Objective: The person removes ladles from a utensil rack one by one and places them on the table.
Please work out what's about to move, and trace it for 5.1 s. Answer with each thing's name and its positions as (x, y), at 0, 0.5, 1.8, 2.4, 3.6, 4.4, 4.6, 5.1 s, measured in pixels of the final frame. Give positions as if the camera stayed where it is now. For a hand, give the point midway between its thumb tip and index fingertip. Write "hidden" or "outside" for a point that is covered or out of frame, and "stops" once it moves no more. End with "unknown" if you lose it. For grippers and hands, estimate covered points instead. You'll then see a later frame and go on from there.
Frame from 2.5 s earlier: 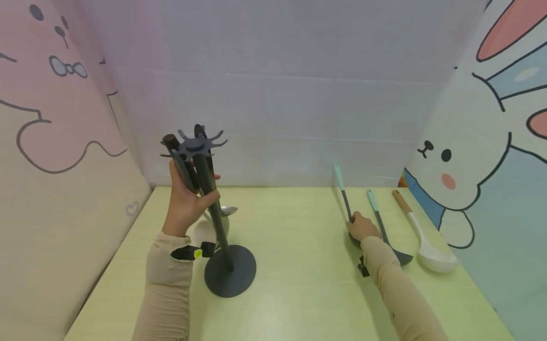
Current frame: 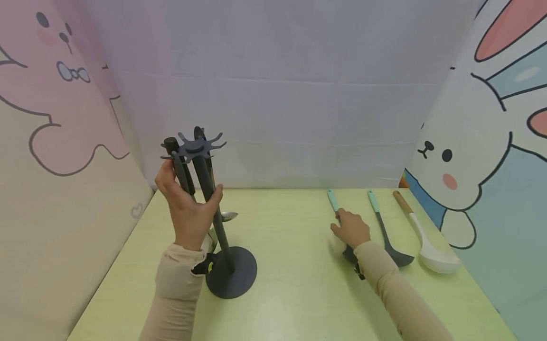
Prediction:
small all-steel ladle: (227, 216) (227, 216) (227, 216) (217, 188) (230, 187) (246, 173) (252, 172) (275, 166)
black utensil rack: (216, 218) (217, 219) (206, 219) stops
right hand: (333, 223) (304, 221) (238, 221) (230, 223) (245, 218) (257, 207) (263, 206) (290, 200)

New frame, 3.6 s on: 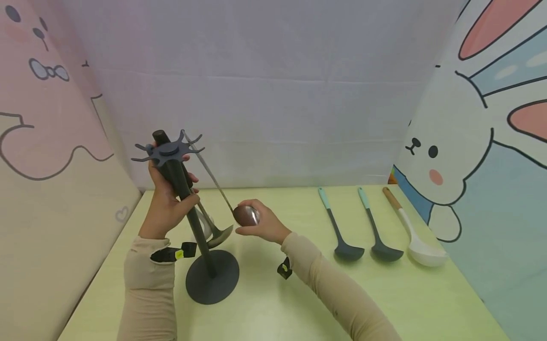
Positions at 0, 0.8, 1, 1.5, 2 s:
small all-steel ladle: (219, 188) (235, 173) (241, 171) (265, 165) (283, 179)
right hand: (236, 218) (248, 207) (254, 205) (281, 199) (298, 211)

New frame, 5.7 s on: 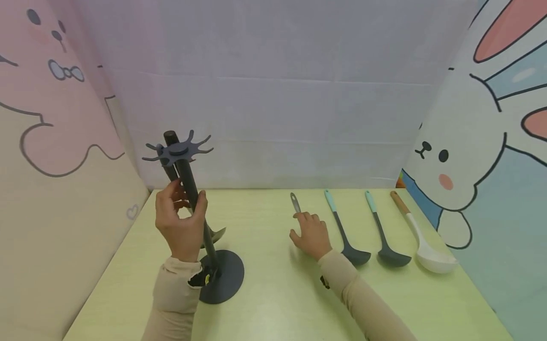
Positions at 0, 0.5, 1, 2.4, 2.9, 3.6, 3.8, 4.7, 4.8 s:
steel ladle with black handle: (174, 176) (174, 176) (174, 176) (174, 176) (211, 202) (208, 203) (209, 202) (218, 201) (219, 201)
left hand: (191, 185) (193, 187) (192, 195) (193, 196) (193, 196) (193, 196) (189, 193) stops
right hand: (291, 223) (285, 225) (269, 225) (223, 235) (227, 238) (219, 246) (222, 244) (237, 248) (238, 249)

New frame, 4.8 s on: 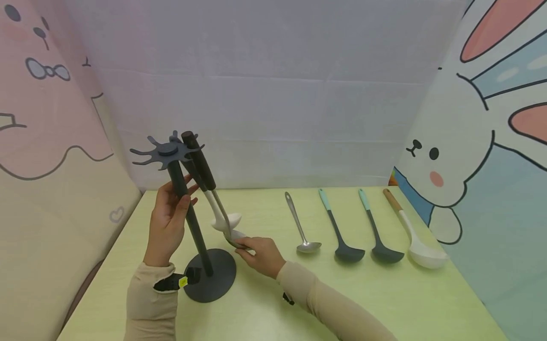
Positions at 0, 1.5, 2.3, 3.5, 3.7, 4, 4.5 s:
steel ladle with black handle: (216, 197) (234, 188) (247, 179) (252, 205) (259, 207) (262, 211) (264, 215)
right hand: (233, 248) (259, 229) (268, 224) (267, 237) (269, 238) (269, 240) (271, 244)

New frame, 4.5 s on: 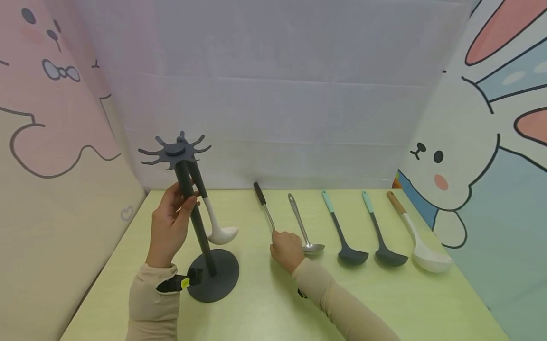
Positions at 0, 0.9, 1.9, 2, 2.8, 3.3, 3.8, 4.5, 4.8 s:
right hand: (275, 245) (268, 254) (265, 259) (265, 259) (263, 263) (246, 243) (219, 223) (217, 236) (221, 239)

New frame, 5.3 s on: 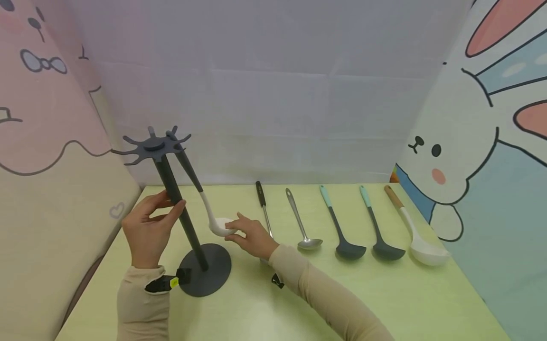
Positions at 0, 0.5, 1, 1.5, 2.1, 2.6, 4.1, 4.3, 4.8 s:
white ladle with gray handle: (202, 191) (203, 191) (209, 187) (213, 183) (219, 180) (259, 147) (220, 203) (219, 210) (227, 224)
black utensil rack: (183, 213) (183, 214) (183, 214) (183, 214) (183, 214) (183, 214) (166, 217) (162, 218) (154, 220)
left hand: (176, 196) (177, 197) (178, 198) (177, 198) (178, 198) (177, 198) (157, 198) (151, 198) (143, 199)
right hand: (224, 235) (226, 233) (233, 226) (239, 220) (249, 213) (263, 199) (238, 244) (237, 249) (233, 259)

